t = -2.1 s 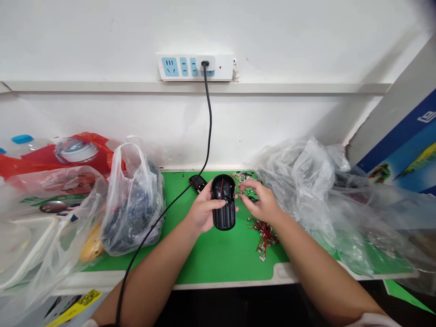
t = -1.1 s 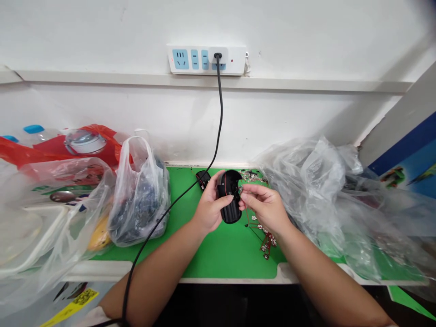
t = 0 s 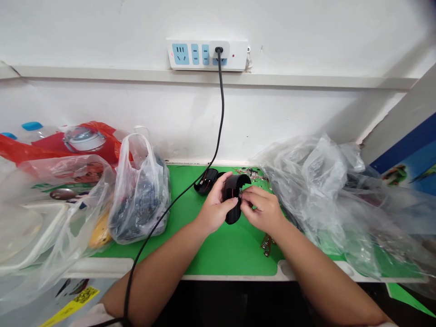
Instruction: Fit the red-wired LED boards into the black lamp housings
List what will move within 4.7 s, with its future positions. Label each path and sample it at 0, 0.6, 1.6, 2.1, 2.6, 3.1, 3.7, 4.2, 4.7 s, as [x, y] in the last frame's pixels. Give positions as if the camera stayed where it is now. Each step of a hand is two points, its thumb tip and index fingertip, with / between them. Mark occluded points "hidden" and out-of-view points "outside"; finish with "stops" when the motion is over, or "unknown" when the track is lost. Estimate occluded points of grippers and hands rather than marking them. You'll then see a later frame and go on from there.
left hand: [239, 199]/[233, 173] [240, 202]/[236, 175] [241, 202]/[234, 174] [241, 203]/[235, 174] [239, 197]/[234, 172] [240, 198]/[239, 175] [238, 198]/[235, 174] [242, 200]/[236, 175] [247, 207]/[237, 177]
right hand: [246, 201]/[238, 201] [247, 200]/[240, 203] [247, 200]/[239, 202] [248, 200]/[241, 202] [248, 199]/[242, 202] [249, 198]/[245, 200] [245, 192]/[245, 195] [248, 195]/[246, 197] [247, 194]/[248, 197]

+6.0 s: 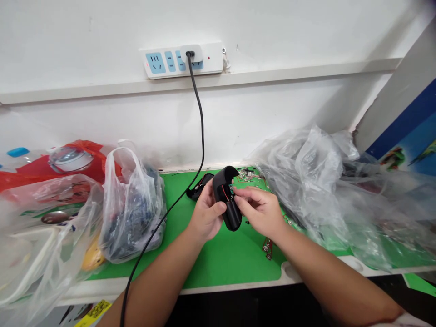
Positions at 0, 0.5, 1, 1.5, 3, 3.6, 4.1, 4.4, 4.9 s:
left hand: [226, 205]/[223, 179] [234, 218]/[225, 180] [238, 219]/[227, 181] [238, 224]/[227, 181] [229, 204]/[228, 183] [223, 204]/[225, 182] [219, 198]/[222, 181] [212, 183]/[230, 183] [224, 193]/[222, 183]
right hand: [238, 198]/[232, 196] [239, 197]/[240, 201] [244, 199]/[243, 204] [242, 199]/[243, 205] [238, 197]/[241, 202] [238, 199]/[237, 201] [237, 200]/[229, 198] [233, 205]/[226, 194] [235, 202]/[225, 197]

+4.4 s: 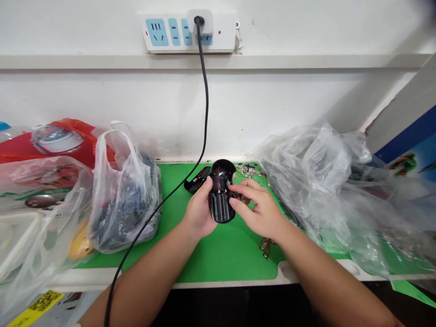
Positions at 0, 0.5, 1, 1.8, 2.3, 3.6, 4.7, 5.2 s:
black lamp housing with red wires: [222, 192] [219, 196] [218, 195] [220, 193] [213, 204] [217, 207] [219, 203] [220, 203]
small black plastic clip: hidden hidden hidden hidden hidden [250, 189] [234, 196] [233, 196]
left hand: [213, 177]/[231, 177] [225, 188]/[223, 177] [226, 188]/[222, 180] [223, 192]/[222, 175] [224, 187]/[224, 190] [225, 195]/[219, 184] [231, 196]/[220, 178] [230, 196]/[219, 174]
right hand: [233, 201]/[226, 189] [236, 199]/[225, 193] [249, 182]/[245, 186] [260, 215]/[260, 220] [252, 187]/[250, 190] [252, 187]/[255, 188] [237, 197]/[236, 193] [236, 196]/[233, 193]

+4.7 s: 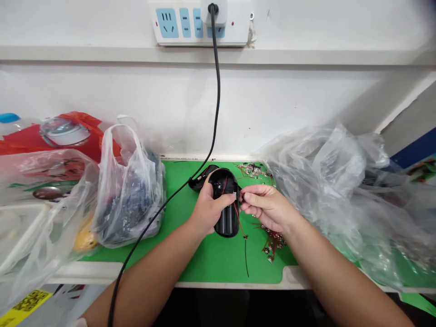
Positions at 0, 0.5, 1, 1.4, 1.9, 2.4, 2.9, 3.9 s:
right hand: [245, 197]/[243, 192] [243, 196]/[240, 192] [243, 198]/[240, 194] [242, 198]/[240, 194] [242, 195]/[241, 195] [242, 196]/[241, 195] [238, 194]/[237, 198] [235, 200]/[227, 193]

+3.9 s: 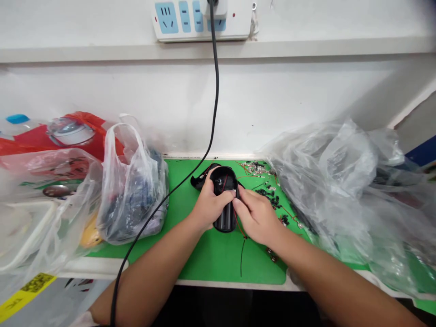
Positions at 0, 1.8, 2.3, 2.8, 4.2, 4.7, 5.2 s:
black lamp housing with red wires: hidden [234, 184] [227, 175] [231, 173] [246, 189] [242, 184] [222, 178]
right hand: [236, 199]/[229, 191] [241, 199]/[242, 173] [239, 197]/[244, 171] [241, 197]/[250, 172] [251, 178]/[255, 192] [280, 167]/[273, 175] [261, 174]/[257, 174]

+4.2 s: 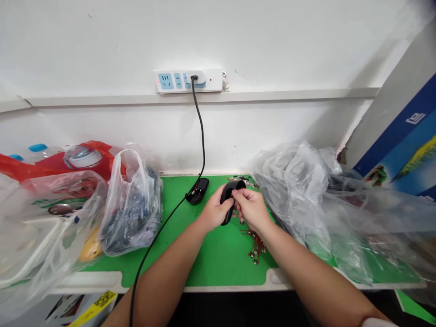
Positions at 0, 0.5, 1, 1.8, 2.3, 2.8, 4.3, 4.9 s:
black lamp housing with red wires: [230, 200] [225, 196] [209, 191] [208, 193] [206, 191] [208, 194] [218, 204] [220, 203]
left hand: [236, 199]/[235, 186] [228, 194]/[229, 186] [216, 185]/[213, 180] [211, 183]/[211, 182] [208, 181]/[206, 180] [214, 184]/[210, 184] [226, 197]/[221, 189] [229, 197]/[222, 187]
right hand: [232, 191]/[236, 202] [251, 180]/[249, 187] [239, 187]/[238, 187] [231, 202]/[232, 188] [234, 202]/[231, 190] [231, 211]/[222, 198] [239, 195]/[240, 193] [235, 198]/[233, 192]

